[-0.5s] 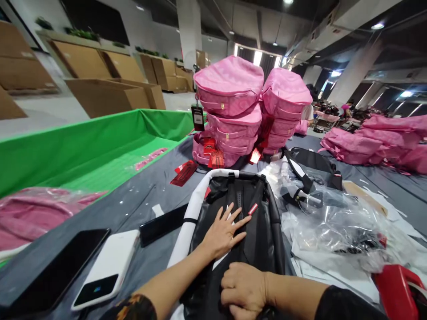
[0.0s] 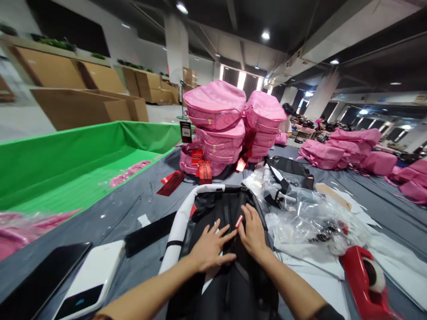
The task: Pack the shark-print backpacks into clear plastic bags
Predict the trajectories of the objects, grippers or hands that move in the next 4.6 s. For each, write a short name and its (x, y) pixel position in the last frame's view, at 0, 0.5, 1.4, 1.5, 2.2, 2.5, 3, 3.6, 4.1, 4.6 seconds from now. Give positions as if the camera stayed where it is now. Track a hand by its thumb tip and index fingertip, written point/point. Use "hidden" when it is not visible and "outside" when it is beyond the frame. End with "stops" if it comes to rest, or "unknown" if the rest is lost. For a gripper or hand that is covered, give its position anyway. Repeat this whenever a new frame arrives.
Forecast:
clear plastic bag: (308, 218) (308, 218) (199, 229) (181, 241) (169, 255) (178, 245) (232, 231) (218, 208) (172, 240) (217, 242)
left hand: (230, 253)/(234, 228) (220, 237)/(224, 220) (180, 235)/(181, 236) (144, 259)/(145, 255) (99, 308)/(108, 295) (74, 309)/(70, 299) (152, 258)/(144, 254) (203, 314)/(210, 310) outside/(223, 299) outside
right hand: (239, 229)/(234, 215) (260, 225)/(260, 208) (249, 312)/(251, 290) (260, 241)/(261, 220) (262, 207)/(264, 209) (289, 184)/(286, 182) (313, 211)/(313, 211) (282, 157)/(287, 155) (228, 257)/(223, 231) (270, 211)/(268, 209)

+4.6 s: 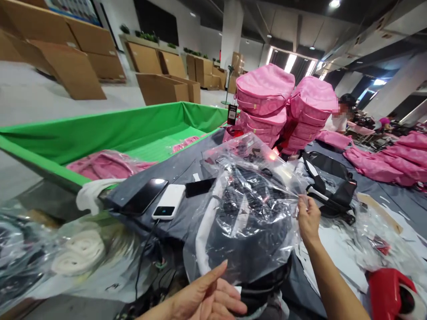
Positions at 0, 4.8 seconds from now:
clear plastic bag: (247, 209) (261, 191)
left hand: (226, 259)/(239, 297) (215, 181)/(215, 184)
right hand: (300, 198)/(297, 197) (309, 251)/(308, 237)

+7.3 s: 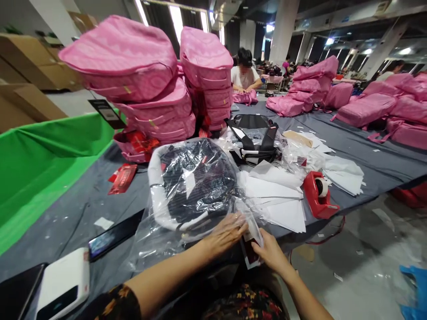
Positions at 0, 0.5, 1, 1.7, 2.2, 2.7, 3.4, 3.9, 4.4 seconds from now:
clear plastic bag: (190, 200) (195, 196) (203, 193) (199, 207) (196, 215) (191, 215) stops
left hand: (238, 231)/(251, 225) (247, 238)/(243, 239) unknown
right hand: (254, 241)/(252, 238) (254, 231)/(255, 212) (258, 182)/(254, 180) (273, 225)/(273, 228) (276, 232)/(277, 236) (281, 222)/(282, 220) (267, 201)/(271, 212) (264, 210)/(269, 216) (263, 212)/(269, 220)

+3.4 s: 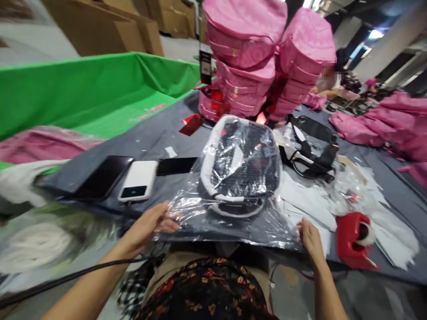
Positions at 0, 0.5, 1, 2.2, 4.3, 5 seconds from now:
clear plastic bag: (237, 185) (236, 184) (237, 186) (241, 177) (234, 170) (243, 173)
left hand: (174, 201)/(173, 215) (182, 210)/(172, 214) (178, 207)/(175, 215) (188, 187)/(188, 189) (223, 194)/(221, 201) (234, 197)/(223, 204)
right hand: (303, 217)/(297, 227) (297, 222)/(296, 230) (296, 224)/(294, 234) (302, 209)/(296, 213) (374, 252)/(366, 261) (318, 222)/(316, 232)

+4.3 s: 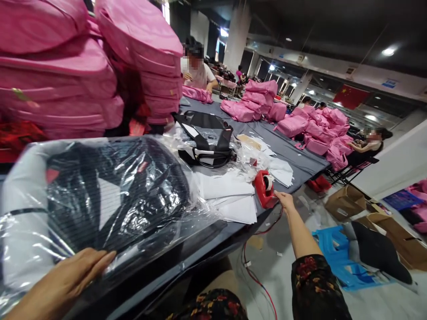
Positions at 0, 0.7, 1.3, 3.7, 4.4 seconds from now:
clear plastic bag: (107, 213) (116, 211) (104, 215) (110, 209) (110, 206)
left hand: (101, 260)/(111, 267) (114, 251)/(104, 275) (118, 247)/(109, 268) (53, 274)/(50, 291) (56, 275)/(60, 285)
right hand: (272, 188)/(272, 195) (228, 199)/(233, 207) (160, 217)/(169, 202) unknown

